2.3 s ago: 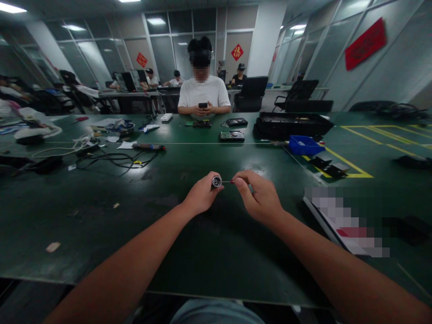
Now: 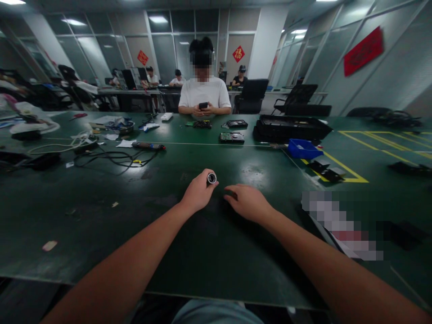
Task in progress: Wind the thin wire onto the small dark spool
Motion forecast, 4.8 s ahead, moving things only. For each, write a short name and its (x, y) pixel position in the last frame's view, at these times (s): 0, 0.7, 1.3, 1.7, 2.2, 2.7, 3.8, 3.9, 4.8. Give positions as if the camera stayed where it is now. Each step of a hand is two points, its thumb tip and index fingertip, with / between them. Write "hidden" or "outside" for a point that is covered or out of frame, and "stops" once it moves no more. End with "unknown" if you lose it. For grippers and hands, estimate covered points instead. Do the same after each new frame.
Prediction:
black cylinder with silver rim: (211, 179) (220, 186) (223, 191) (224, 192) (216, 180) (215, 181) (217, 183) stops
small red-handled screwdriver: (230, 193) (238, 193) (239, 189) (239, 191) (239, 183) (240, 180) (235, 184) (235, 186) (239, 180)
left hand: (217, 182)/(216, 177) (224, 192)/(227, 186) (226, 195)/(231, 190) (225, 197)/(230, 193) (221, 186)/(220, 181) (222, 185)/(220, 180) (223, 188)/(222, 183) stops
right hand: (227, 196)/(225, 192) (227, 191)/(222, 187) (227, 189)/(227, 186) (227, 191)/(227, 188) (233, 184)/(228, 183) (246, 180)/(243, 173) (237, 186)/(233, 186) (238, 185)/(233, 182) (245, 176)/(241, 175)

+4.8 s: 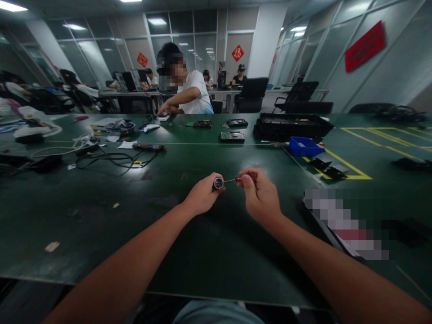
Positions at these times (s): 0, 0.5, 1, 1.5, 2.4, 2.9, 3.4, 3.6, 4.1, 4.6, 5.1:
right hand: (244, 175)/(240, 174) (232, 183)/(243, 190) (236, 186)/(234, 180) (250, 166)/(244, 171) (234, 178)/(243, 188) (233, 181)/(247, 196) (231, 184)/(236, 185) (232, 187)/(228, 180) (234, 183)/(231, 178) (237, 184)/(232, 178) (233, 186)/(230, 175)

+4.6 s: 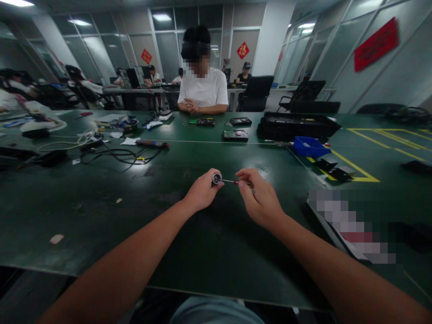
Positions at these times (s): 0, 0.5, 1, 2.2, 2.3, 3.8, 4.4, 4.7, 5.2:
small red-handled screwdriver: (237, 182) (236, 182) (241, 175) (240, 179) (241, 176) (239, 179) (246, 174) (243, 174) (239, 179)
right hand: (241, 182)/(236, 175) (236, 184)/(234, 173) (250, 167)/(245, 170) (244, 176)/(240, 173) (246, 173)/(243, 170) (241, 179)/(239, 176) (255, 164)/(252, 168) (250, 168)/(246, 169) (242, 180)/(238, 177)

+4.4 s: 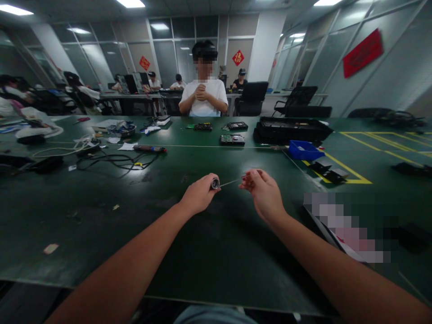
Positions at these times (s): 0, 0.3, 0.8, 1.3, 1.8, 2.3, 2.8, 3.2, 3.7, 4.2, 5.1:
small red-handled screwdriver: (242, 179) (240, 179) (235, 183) (242, 178) (238, 177) (234, 184) (242, 178) (243, 177) (242, 179) (241, 181) (240, 194)
right hand: (251, 169)/(247, 173) (245, 173)/(242, 174) (238, 184)/(235, 181) (250, 169)/(245, 174) (246, 173)/(242, 173) (236, 184)/(234, 183) (251, 168)/(246, 173) (251, 170)/(246, 172) (249, 172)/(245, 176) (246, 174)/(243, 178) (231, 197)/(237, 196)

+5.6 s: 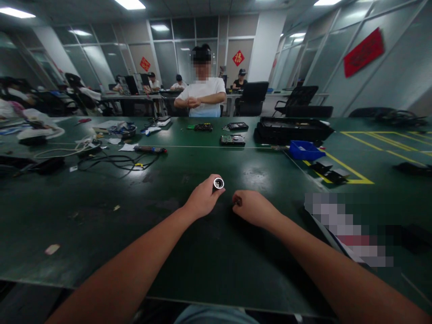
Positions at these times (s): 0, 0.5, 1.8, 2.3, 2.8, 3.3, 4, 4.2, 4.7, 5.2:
black cylinder with silver rim: (218, 184) (221, 188) (224, 190) (214, 182) (216, 182) (217, 185) (218, 185) (216, 183) (217, 185) (219, 188)
small red-handled screwdriver: (238, 201) (240, 192) (245, 187) (242, 187) (236, 182) (238, 185) (238, 181) (243, 179) (243, 179) (244, 183)
left hand: (223, 189)/(222, 182) (224, 193)/(227, 187) (228, 195)/(229, 188) (220, 186)/(219, 181) (221, 188)/(221, 181) (222, 190)/(223, 183) (221, 190)/(223, 184) (220, 188)/(221, 182) (220, 190)/(222, 183) (220, 192)/(224, 186)
right hand: (237, 206)/(233, 204) (230, 195)/(226, 190) (233, 186)/(233, 180) (237, 185)/(234, 180) (240, 183)/(237, 175) (234, 184)/(244, 191) (243, 178)/(238, 177) (252, 169)/(245, 174) (250, 173)/(245, 175) (246, 176)/(243, 179)

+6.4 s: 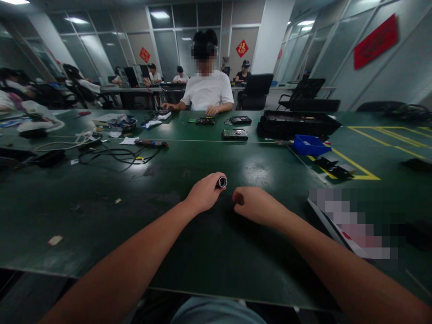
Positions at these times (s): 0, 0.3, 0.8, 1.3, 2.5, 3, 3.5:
small red-handled screwdriver: (239, 198) (240, 192) (244, 188) (247, 181) (240, 173) (242, 172) (244, 179)
left hand: (224, 188)/(226, 182) (224, 188)/(227, 183) (231, 192)/(235, 187) (230, 190)/(234, 184) (224, 181)/(224, 174) (224, 182)/(225, 174) (225, 185)/(227, 178)
right hand: (239, 206)/(234, 204) (233, 193)/(224, 192) (231, 187)/(227, 181) (233, 183)/(236, 179) (247, 173)/(243, 167) (249, 170)/(247, 165) (241, 176)/(251, 184)

